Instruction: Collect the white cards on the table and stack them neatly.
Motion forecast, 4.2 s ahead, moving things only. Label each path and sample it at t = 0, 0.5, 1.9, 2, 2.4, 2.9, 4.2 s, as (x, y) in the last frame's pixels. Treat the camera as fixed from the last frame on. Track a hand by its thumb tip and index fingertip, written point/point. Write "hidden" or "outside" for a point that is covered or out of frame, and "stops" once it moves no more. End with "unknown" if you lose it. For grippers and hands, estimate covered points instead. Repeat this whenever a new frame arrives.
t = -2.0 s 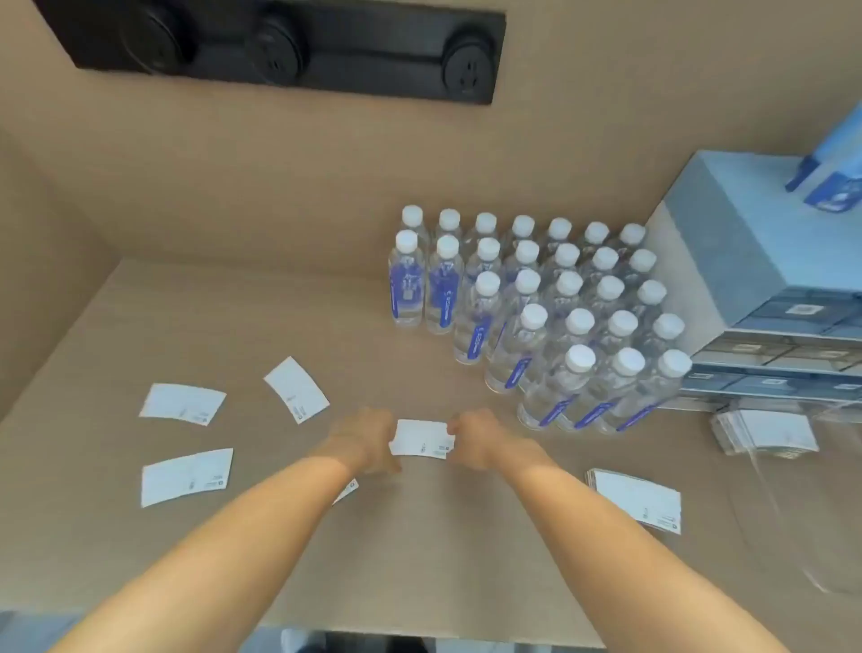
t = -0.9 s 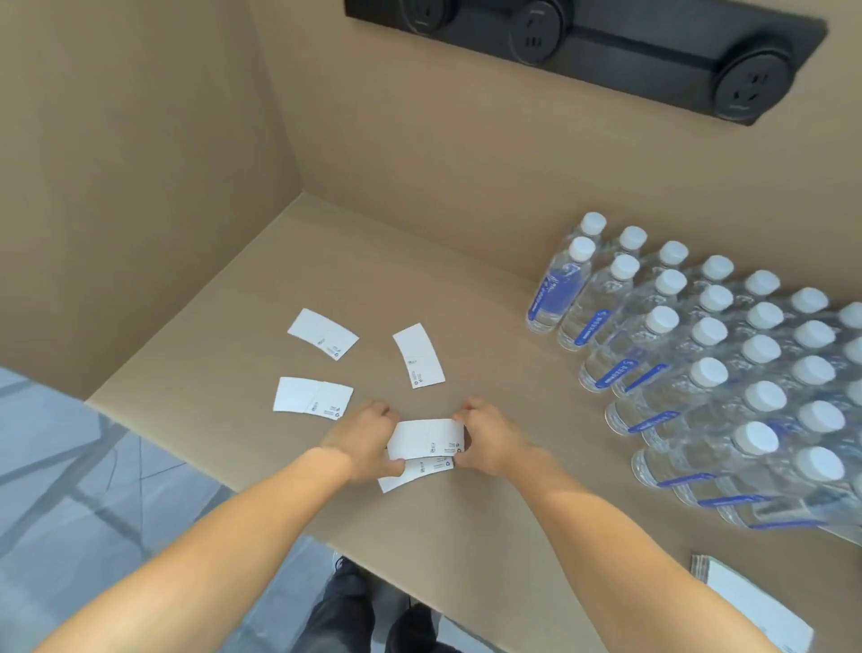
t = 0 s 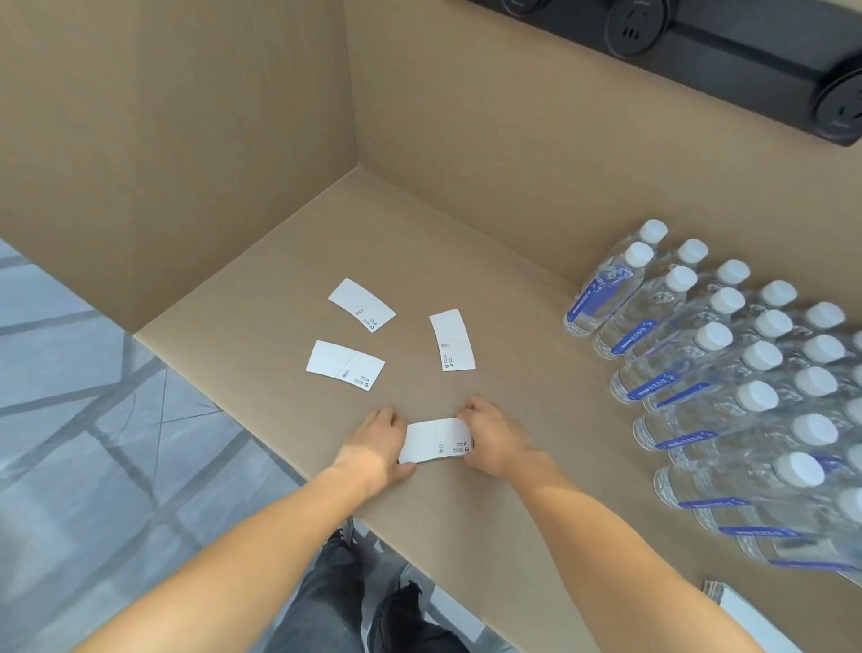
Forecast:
white card stack: (436, 439) (430, 440) (417, 447) (417, 447) (417, 447) (417, 447) (432, 439)
white card: (345, 365) (345, 365) (343, 362) (344, 364) (346, 371) (357, 390) hidden
left hand: (415, 458)/(399, 429) (413, 457)/(388, 418) (321, 373)/(322, 330) (319, 377)/(323, 334) (321, 374)/(317, 348) (340, 406)/(323, 378) (415, 458)/(397, 426)
right hand: (473, 443)/(470, 429) (459, 447)/(461, 417) (359, 380)/(372, 355) (362, 383)/(373, 359) (371, 382)/(375, 364) (388, 399)/(388, 373) (470, 444)/(463, 428)

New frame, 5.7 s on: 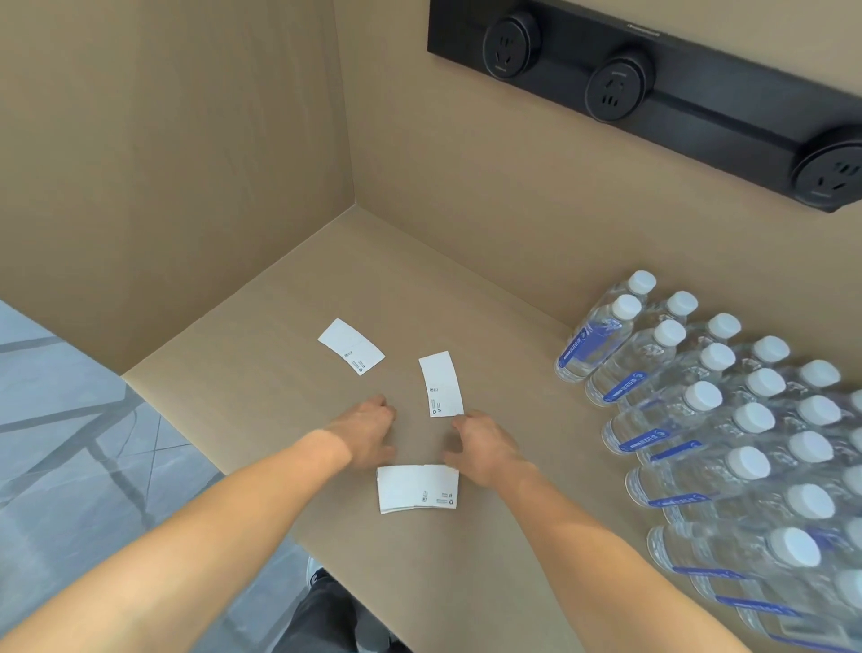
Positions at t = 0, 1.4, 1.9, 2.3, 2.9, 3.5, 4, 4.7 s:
white card: (440, 384) (435, 381) (438, 392) (432, 420) (418, 475) hidden hidden hidden
left hand: (394, 444)/(386, 422) (414, 357)/(431, 357) (412, 387)/(427, 366) (408, 429)/(404, 402) (401, 496)/(386, 460) (393, 501)/(381, 468) (391, 503)/(388, 473) (390, 503)/(377, 459)
right hand: (449, 450)/(456, 436) (437, 407)/(455, 396) (448, 418)/(465, 399) (462, 441)/(461, 417) (455, 486)/(447, 464) (453, 491)/(442, 471) (464, 495)/(446, 468) (421, 496)/(435, 458)

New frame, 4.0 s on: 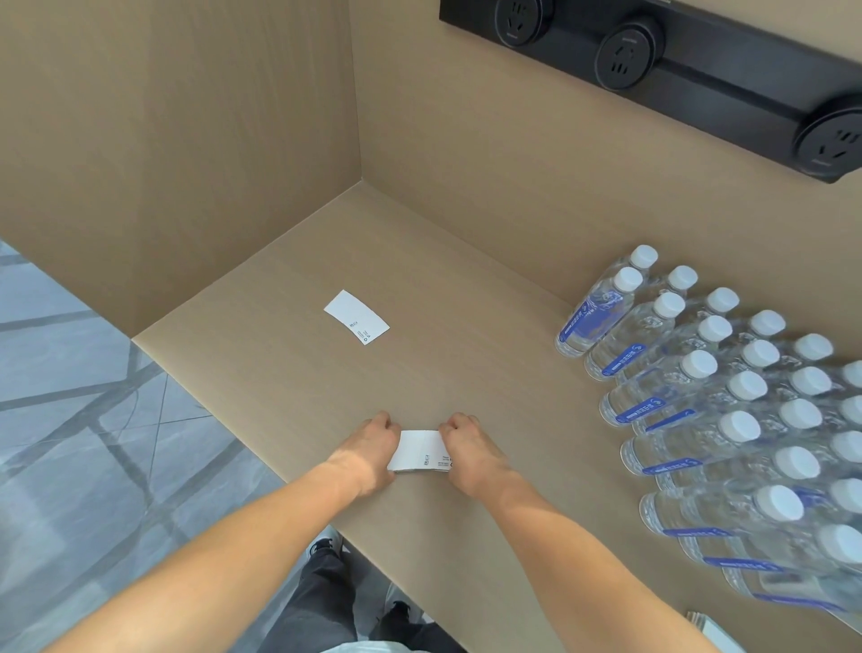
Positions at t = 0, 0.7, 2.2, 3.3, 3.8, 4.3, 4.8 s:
white card stack: (420, 451) (409, 450) (404, 459) (404, 459) (424, 447) (420, 449) (416, 449)
white card: (357, 316) (357, 316) (347, 319) (417, 409) hidden hidden hidden
left hand: (393, 464)/(390, 436) (393, 463)/(381, 422) (321, 322)/(346, 305) (390, 421)/(388, 397) (401, 459)/(395, 426) (403, 465)/(397, 431) (386, 456)/(388, 432)
right hand: (464, 458)/(447, 434) (422, 457)/(437, 424) (372, 344)/(381, 323) (454, 428)/(445, 408) (461, 459)/(450, 439) (457, 460)/(443, 432) (464, 459)/(448, 435)

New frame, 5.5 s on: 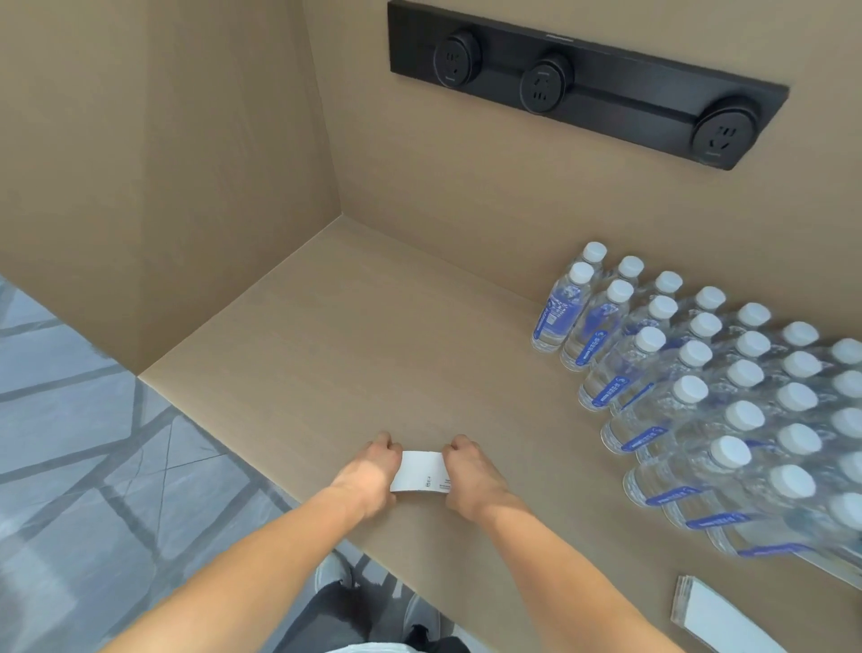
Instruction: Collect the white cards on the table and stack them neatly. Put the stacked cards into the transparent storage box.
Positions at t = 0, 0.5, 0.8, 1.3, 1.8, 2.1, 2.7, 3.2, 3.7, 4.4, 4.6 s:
white card stack: (420, 471) (486, 514) (526, 589) outside outside (757, 643) (736, 633) (727, 632) (726, 635) (741, 646) (741, 646)
left hand: (389, 491)/(388, 461) (442, 524)/(455, 495) (482, 592)/(499, 552) outside outside/(739, 626) (716, 634)/(721, 596) (701, 624)/(701, 593) (685, 626)/(694, 589) (682, 624)/(689, 602) (727, 530)/(661, 573) (735, 543)/(679, 598)
right hand: (461, 481)/(452, 464) (522, 556)/(524, 526) (566, 647)/(574, 619) outside outside outside outside/(777, 646) outside/(759, 634) outside/(752, 635) outside outside/(795, 649)

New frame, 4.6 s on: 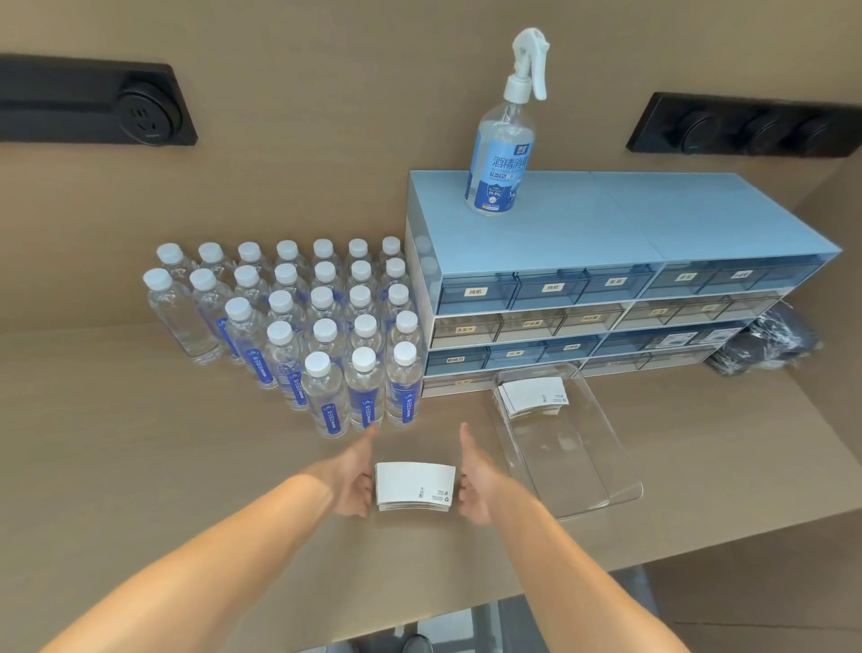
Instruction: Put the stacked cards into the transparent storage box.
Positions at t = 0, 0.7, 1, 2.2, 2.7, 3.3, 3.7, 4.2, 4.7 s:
white card stack: (415, 486) (414, 486) (413, 484) (441, 452) (552, 422) (568, 430) (551, 438) (545, 441) (545, 442)
left hand: (376, 422)/(379, 485) (411, 493)/(381, 468) (396, 521)/(390, 466) (412, 472)/(417, 438) (537, 444)/(522, 411) (548, 455)/(537, 427) (533, 460)/(523, 433) (520, 452)/(520, 441) (531, 465)/(518, 432)
right hand: (458, 421)/(451, 459) (424, 470)/(458, 460) (431, 521)/(430, 467) (468, 474)/(464, 442) (583, 439)/(572, 412) (600, 445)/(586, 419) (583, 447)/(564, 421) (576, 446)/(554, 425) (569, 464)/(551, 422)

